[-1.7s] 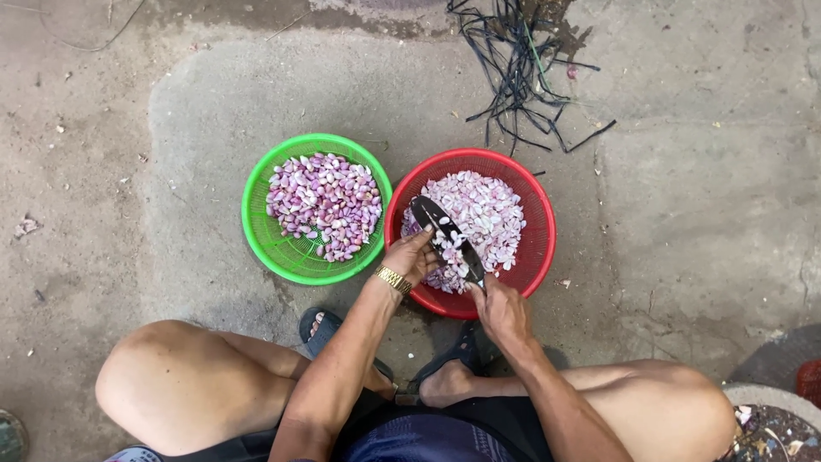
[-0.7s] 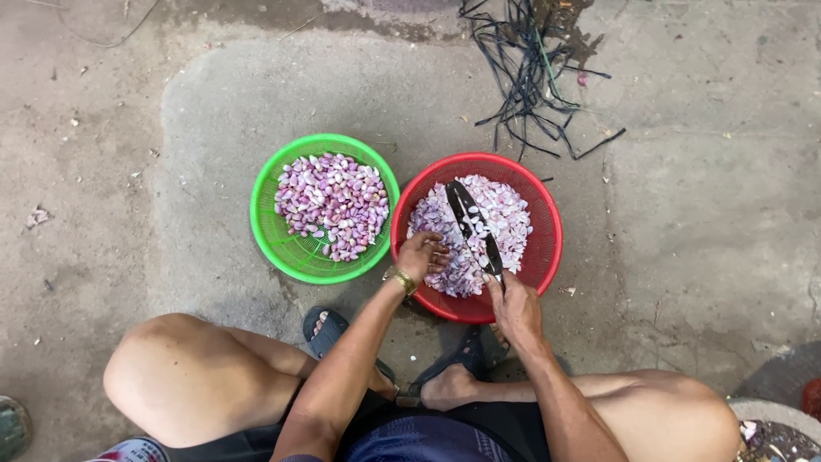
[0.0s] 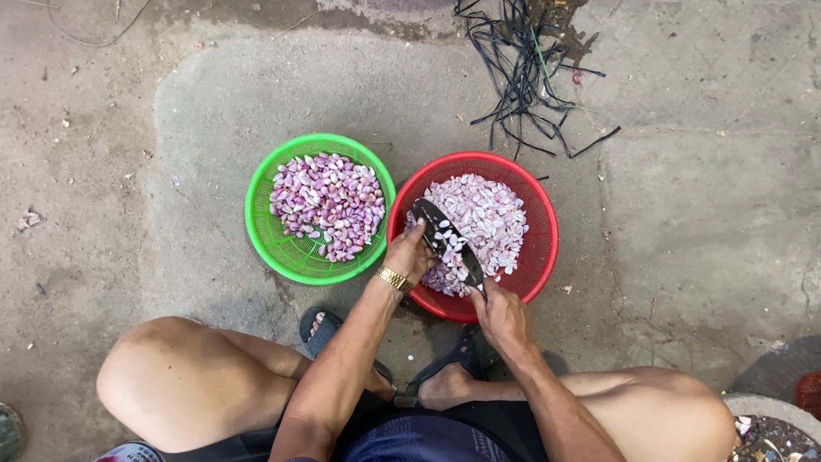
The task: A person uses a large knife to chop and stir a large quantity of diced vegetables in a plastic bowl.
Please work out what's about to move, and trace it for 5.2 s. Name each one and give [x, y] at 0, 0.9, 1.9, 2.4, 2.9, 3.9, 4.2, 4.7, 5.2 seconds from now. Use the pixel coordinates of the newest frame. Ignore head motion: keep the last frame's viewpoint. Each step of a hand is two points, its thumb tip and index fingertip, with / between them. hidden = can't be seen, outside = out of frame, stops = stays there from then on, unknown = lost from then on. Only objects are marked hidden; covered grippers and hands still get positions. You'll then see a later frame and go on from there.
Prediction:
black slicing knife: [453, 243] [465, 233] [456, 239] [484, 218] [467, 230] [448, 253] [466, 233] [457, 243] [468, 234]
left hand: [424, 218]/[429, 228] [448, 235]/[452, 241] [443, 230]/[437, 243] [463, 263]/[467, 245] [357, 248]/[353, 244] [404, 205]/[413, 219] [437, 227]/[444, 239] [435, 218]/[439, 224] [454, 240]/[452, 240]
right hand: [468, 294]/[479, 300] [477, 284]/[486, 291] [473, 290]/[483, 291] [500, 269]/[509, 262] [495, 281]/[501, 265] [469, 299]/[482, 293] [478, 283]/[487, 285] [472, 292]/[481, 291] [482, 280]/[490, 287]

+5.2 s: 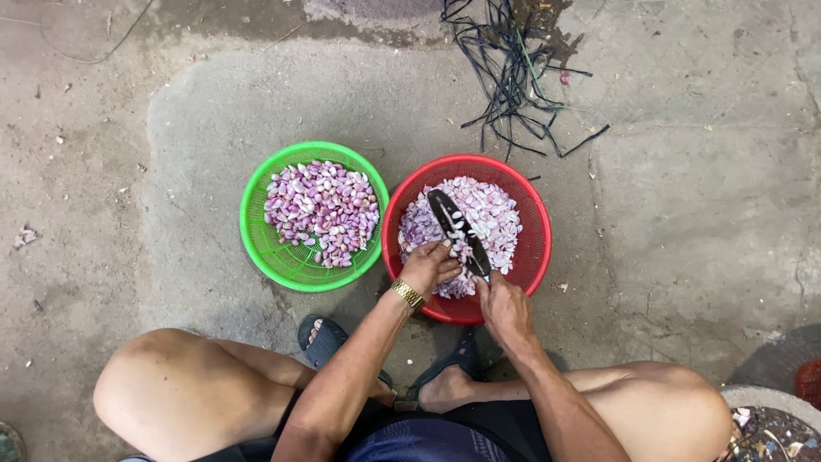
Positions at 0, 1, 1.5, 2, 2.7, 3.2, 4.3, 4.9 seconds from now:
black slicing knife: [462, 236] [454, 245] [447, 252] [456, 243] [455, 241] [474, 222] [456, 244] [459, 237]
left hand: [448, 243]/[447, 243] [435, 233]/[434, 238] [436, 232]/[435, 226] [437, 232]/[435, 242] [434, 228]/[433, 240] [394, 230]/[401, 223] [417, 224]/[426, 226] [444, 232]/[445, 229]
right hand: [477, 282]/[486, 288] [473, 293]/[483, 292] [467, 301]/[476, 299] [474, 291]/[486, 293] [473, 288]/[485, 292] [494, 272]/[501, 263] [477, 287]/[487, 283] [475, 281]/[487, 279]

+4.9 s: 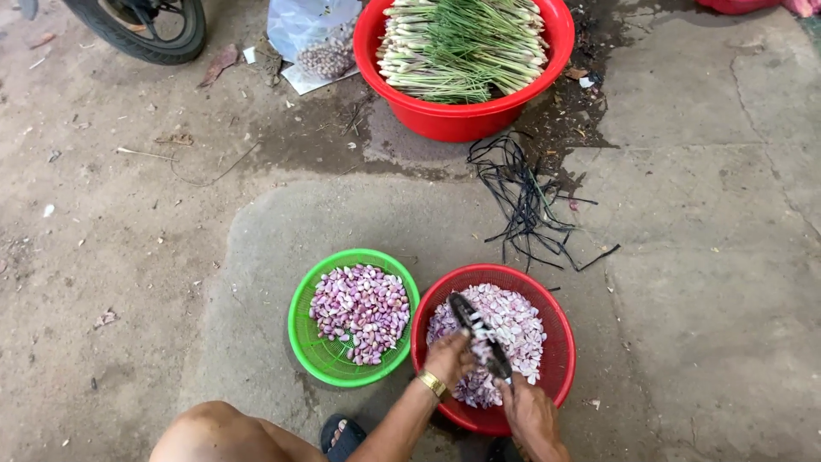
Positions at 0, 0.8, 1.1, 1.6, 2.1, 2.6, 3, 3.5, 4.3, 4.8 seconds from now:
left hand: [470, 331]/[471, 330] [459, 329]/[461, 334] [424, 318]/[425, 317] [370, 331]/[368, 322] [416, 305]/[428, 311] [456, 325]/[459, 336] [457, 326]/[460, 336] [461, 319]/[462, 329] [461, 323]/[461, 328] [454, 329]/[456, 346]
right hand: [499, 384]/[512, 384] [495, 382]/[510, 381] [509, 374]/[516, 372] [503, 372]/[513, 368] [492, 377]/[501, 373] [491, 381]/[501, 382] [492, 386]/[501, 388] [490, 389]/[499, 393] [489, 391]/[499, 398] [489, 390]/[501, 391]

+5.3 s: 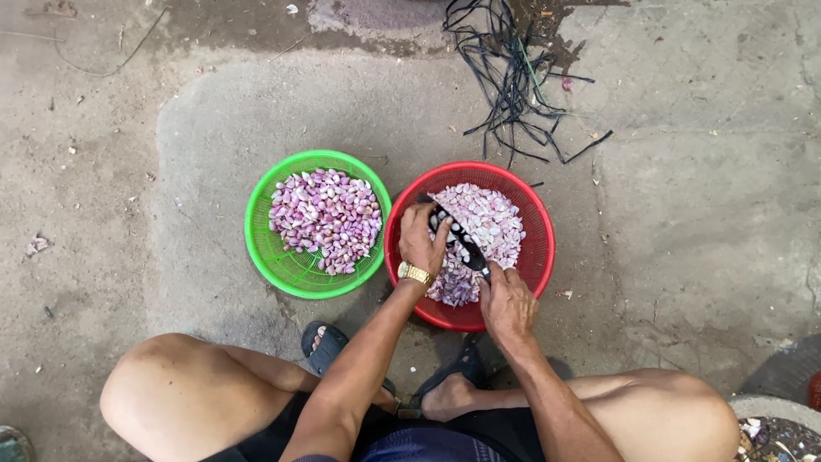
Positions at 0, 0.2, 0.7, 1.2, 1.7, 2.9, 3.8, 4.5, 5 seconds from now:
left hand: [449, 220]/[436, 205] [475, 238]/[459, 222] [446, 261]/[443, 251] [451, 254]/[450, 236] [371, 231]/[371, 227] [411, 237]/[412, 231] [429, 234]/[438, 246] [448, 243]/[448, 252] [420, 227]/[414, 226]
right hand: [481, 282]/[490, 264] [483, 279]/[493, 261] [489, 281]/[497, 260] [487, 282]/[493, 261] [490, 280]/[497, 266] [478, 289]/[483, 287] [470, 292]/[480, 298] [477, 287]/[485, 293] [469, 295]/[476, 299]

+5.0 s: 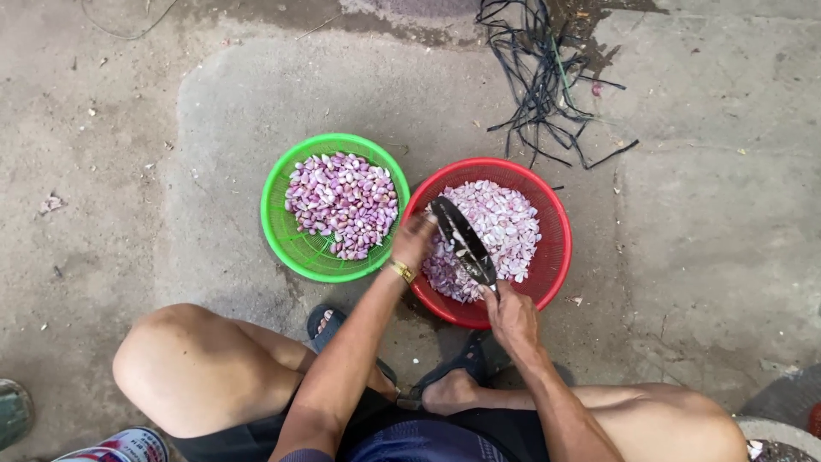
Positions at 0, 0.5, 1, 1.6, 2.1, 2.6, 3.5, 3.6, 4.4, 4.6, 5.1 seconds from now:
black slicing knife: [467, 244] [468, 241] [468, 240] [466, 248] [520, 211] [511, 202] [454, 258] [460, 252] [478, 250] [487, 244] [471, 253]
peeled shallot: hidden hidden [415, 217] [439, 241] hidden hidden hidden hidden hidden hidden hidden
left hand: [439, 219]/[432, 218] [373, 243]/[364, 240] [417, 217]/[418, 210] [436, 220]/[433, 230] [454, 212]/[455, 207] [473, 198]/[473, 190] [413, 210]/[424, 229] [426, 227]/[433, 241] [451, 233]/[453, 242] [467, 240]/[470, 247] [450, 231]/[446, 241]
right hand: [483, 292]/[488, 297] [485, 286]/[492, 292] [486, 285]/[492, 291] [481, 294]/[490, 297] [527, 264]/[521, 281] [511, 255]/[510, 264] [471, 302]/[482, 305] [475, 298]/[486, 303] [488, 298]/[497, 304] [494, 291]/[501, 297] [487, 299]/[496, 307]

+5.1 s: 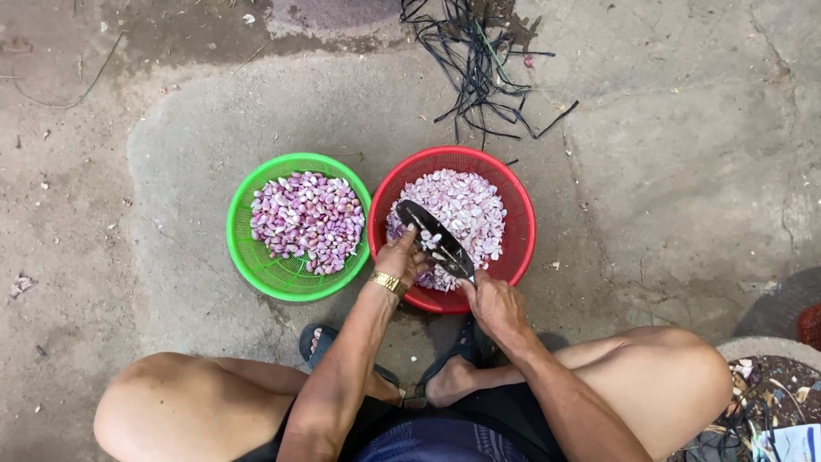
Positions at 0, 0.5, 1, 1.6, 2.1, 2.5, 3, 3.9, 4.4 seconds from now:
black slicing knife: [439, 243] [439, 239] [443, 233] [435, 240] [443, 234] [436, 241] [454, 226] [439, 236] [438, 237]
left hand: [415, 226]/[414, 237] [419, 227]/[419, 235] [349, 249]/[346, 249] [385, 219]/[385, 222] [413, 220]/[422, 227] [415, 220]/[412, 228] [440, 253]/[442, 246] [353, 244]/[349, 249] [378, 216]/[380, 216]
right hand: [463, 284]/[474, 290] [463, 284]/[474, 292] [464, 275]/[471, 282] [460, 283]/[469, 285] [465, 279]/[475, 280] [461, 286]/[472, 291] [474, 265]/[484, 274] [461, 272]/[473, 273] [459, 275]/[472, 273]

